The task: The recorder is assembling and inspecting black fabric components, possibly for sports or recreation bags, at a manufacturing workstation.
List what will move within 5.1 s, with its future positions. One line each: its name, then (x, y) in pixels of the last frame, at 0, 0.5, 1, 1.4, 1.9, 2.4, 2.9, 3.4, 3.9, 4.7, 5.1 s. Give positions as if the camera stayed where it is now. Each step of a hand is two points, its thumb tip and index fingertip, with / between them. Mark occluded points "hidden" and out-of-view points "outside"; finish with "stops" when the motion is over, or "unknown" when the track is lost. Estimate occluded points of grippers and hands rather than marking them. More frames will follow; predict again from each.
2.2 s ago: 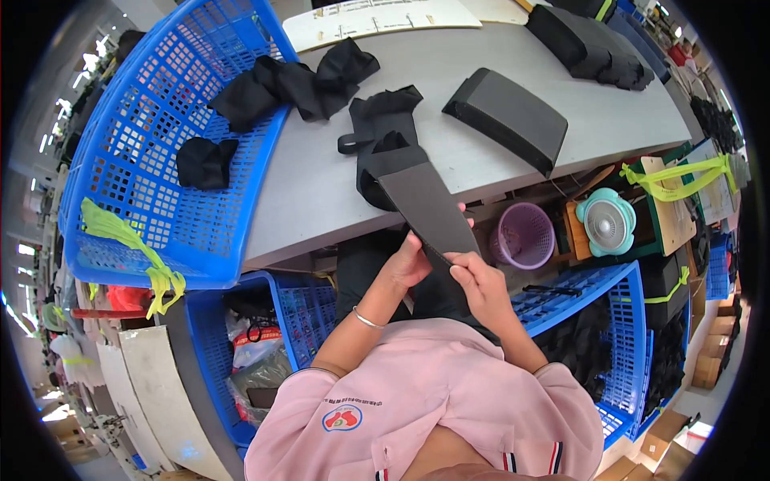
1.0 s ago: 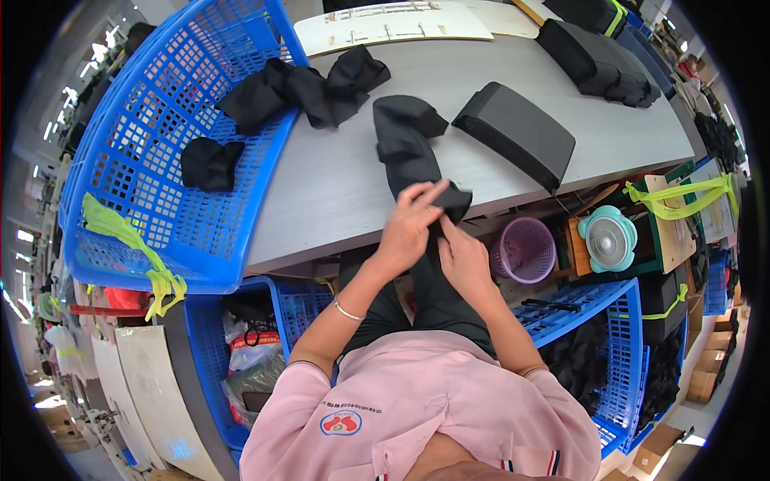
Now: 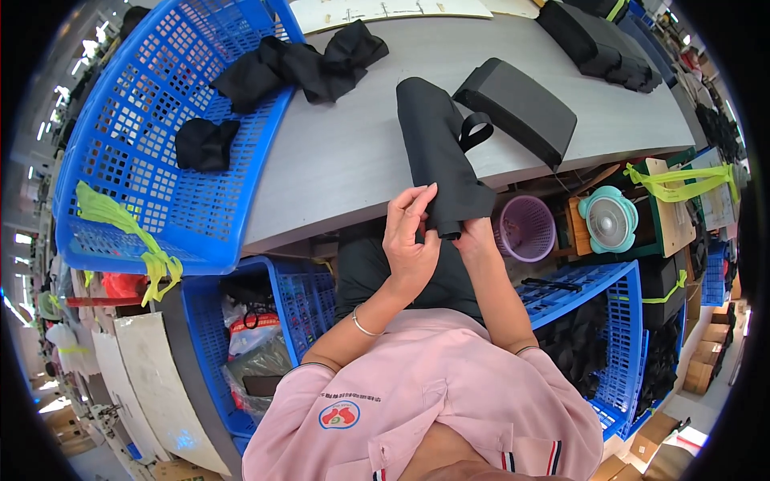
black fabric sleeve with loop: (439, 156) (429, 163) (431, 143) (425, 148) (424, 148) (424, 166) (421, 208) (434, 214) (417, 209) stops
left hand: (427, 226)/(434, 188) (427, 236)/(429, 197) (403, 225)/(395, 197) (397, 223)/(404, 214) (425, 239)/(427, 244) (405, 253)/(402, 250) (400, 233)/(402, 220) (376, 238)/(398, 233) (390, 263)/(390, 272) (396, 264)/(394, 265) (400, 266)/(398, 268)
right hand: (457, 185)/(444, 176) (452, 184)/(437, 177) (439, 172)/(432, 161) (418, 204)/(416, 183) (415, 212)/(414, 201) (410, 227)/(417, 222) (459, 251)/(460, 241) (459, 213)/(450, 208) (447, 213)/(439, 208) (460, 157)/(463, 154) (458, 158)/(462, 157)

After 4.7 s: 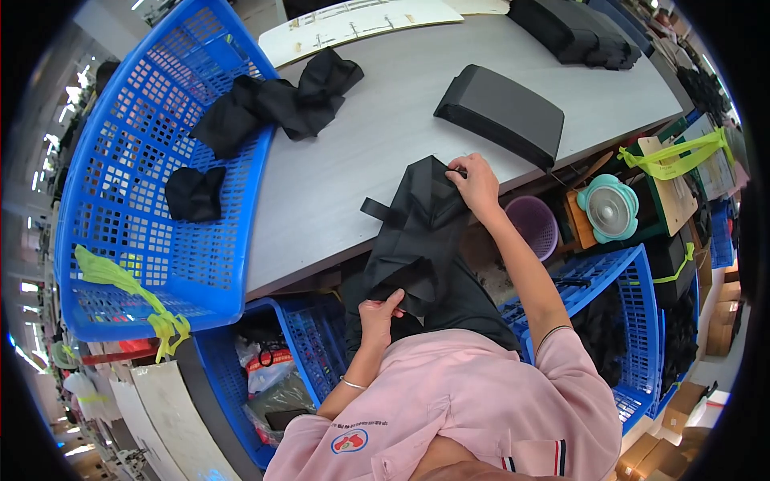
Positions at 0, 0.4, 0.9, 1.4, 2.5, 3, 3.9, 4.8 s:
black fabric sleeve with loop: (415, 234) (416, 235) (417, 234) (424, 271) hidden hidden hidden hidden
black fabric sleeve with loop: (328, 77) (328, 77) (328, 77) (328, 77) (328, 77) (328, 77) (410, 141) (481, 230)
left hand: (400, 291)/(399, 292) (404, 292)/(403, 295) (405, 296)/(407, 300) (371, 301)/(369, 285) outside (426, 230)/(416, 202) (396, 152)/(402, 145) (462, 251)/(450, 232)
right hand: (450, 174)/(453, 170) (448, 174)/(453, 173) (446, 170)/(453, 166) (477, 256)/(473, 245) (590, 329)/(591, 325) (444, 217)/(451, 182) (434, 212)/(432, 194) (479, 229)/(472, 187)

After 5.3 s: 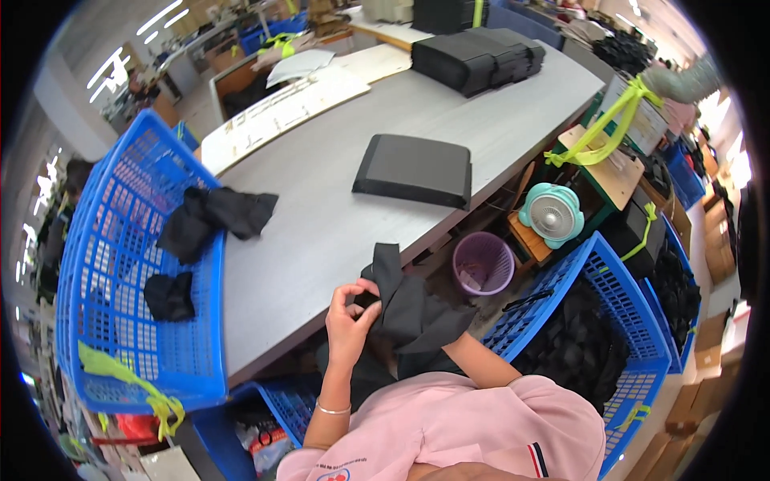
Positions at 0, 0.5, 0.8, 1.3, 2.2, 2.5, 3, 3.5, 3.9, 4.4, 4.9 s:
black fabric sleeve with loop: (409, 307) (407, 272) (406, 270) (398, 277) (377, 289) (351, 319) (384, 309) (402, 356) (410, 378) (414, 332) (414, 360)
left hand: (377, 304)/(365, 294) (409, 325)/(392, 310) (406, 323)/(378, 305) (399, 321)/(363, 297) (341, 288)/(345, 290) (318, 274)/(325, 280) (354, 286)/(358, 290) (385, 338)/(399, 332) (405, 383)/(419, 365) (390, 344)/(396, 324) (363, 331)/(401, 326)
right hand: (396, 294)/(372, 276) (388, 269)/(381, 258) (377, 278)/(363, 268) (386, 296)/(366, 286) (377, 322)/(367, 308) (401, 391)/(372, 342) (415, 322)/(427, 284) (386, 314)/(383, 306) (349, 361)/(352, 366) (427, 274)/(424, 286) (376, 348)/(377, 351)

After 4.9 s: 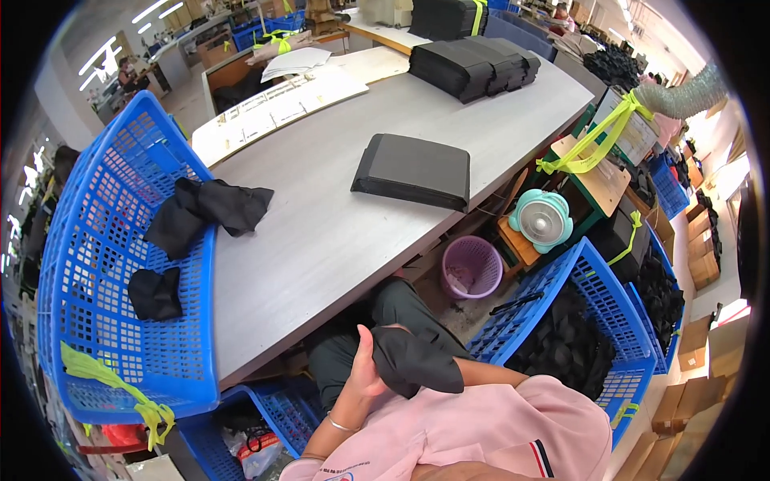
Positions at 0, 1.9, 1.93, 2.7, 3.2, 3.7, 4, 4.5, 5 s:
black fabric sleeve with loop: (415, 361) (336, 351) (338, 349) (329, 337) (319, 271) (333, 245) (344, 253) (337, 260) (337, 241)
left hand: (367, 331)/(404, 326) (341, 317)/(338, 291) (345, 320)/(344, 293) (341, 314)/(340, 292) (334, 314)/(336, 297) (322, 281)/(296, 262) (331, 283)/(327, 268) (337, 282)/(336, 269) (319, 279)/(307, 266)
right hand: (374, 349)/(375, 353) (386, 297)/(381, 308) (385, 289)/(380, 299) (387, 338)/(389, 330) (356, 214)/(354, 209) (364, 216)/(371, 190) (378, 268)/(375, 266) (388, 251)/(370, 258) (378, 254)/(381, 247)

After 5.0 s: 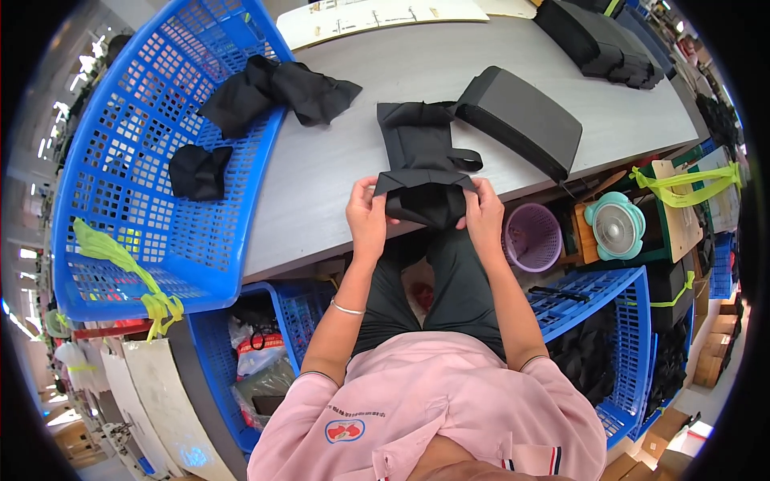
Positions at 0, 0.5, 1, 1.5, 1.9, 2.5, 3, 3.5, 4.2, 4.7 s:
black fabric sleeve with loop: (423, 162) (415, 158) (410, 149) (410, 149) (410, 149) (410, 149) (413, 146) (441, 189) (452, 192) (451, 195)
dark gray stiffener panel: (523, 118) (523, 118) (521, 112) (431, 205) (414, 244) (448, 247) (439, 234) hidden hidden hidden
left hand: (388, 196)/(379, 178) (379, 205)/(362, 182) (390, 226)/(364, 204) (444, 263)/(444, 207) (426, 249)/(438, 227) (424, 243)/(408, 220) (397, 214)/(414, 173) (446, 275)/(464, 248) (429, 265)/(435, 225) (431, 266)/(430, 231)
right hand: (460, 191)/(465, 184) (458, 185)/(466, 170) (527, 140)/(529, 133) (469, 263)/(472, 252) (451, 291)/(454, 278) (463, 291)/(474, 257) (464, 276)/(462, 236) (448, 239)/(445, 215) (474, 221)/(456, 202) (466, 216)/(447, 202)

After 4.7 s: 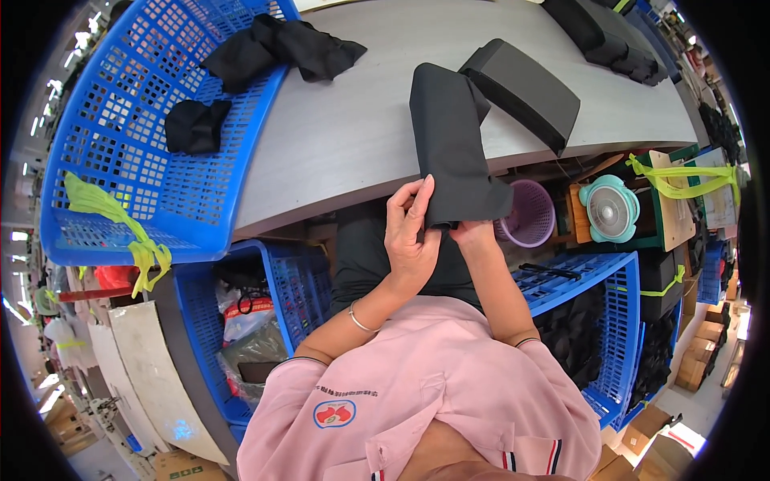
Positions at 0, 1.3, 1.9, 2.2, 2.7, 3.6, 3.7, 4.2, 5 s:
black fabric sleeve with loop: (454, 147) (436, 146) (429, 174) (417, 187) (434, 226) (444, 239) (441, 241) (438, 244) (554, 270)
left hand: (430, 219)/(432, 179) (430, 228)/(440, 227) (385, 217)/(386, 207) (392, 203)/(402, 194) (407, 226)/(414, 219) (407, 216)/(408, 203) (416, 230)/(417, 211) (402, 222)/(402, 206) (433, 223)/(439, 208)
right hand: (467, 173)/(447, 159) (416, 203)/(415, 186) (411, 236)/(419, 225) (453, 247)/(452, 240) (460, 227)/(457, 218) (458, 273)/(461, 278) (453, 265)/(464, 267) (465, 269)/(479, 251) (536, 312)/(537, 307)

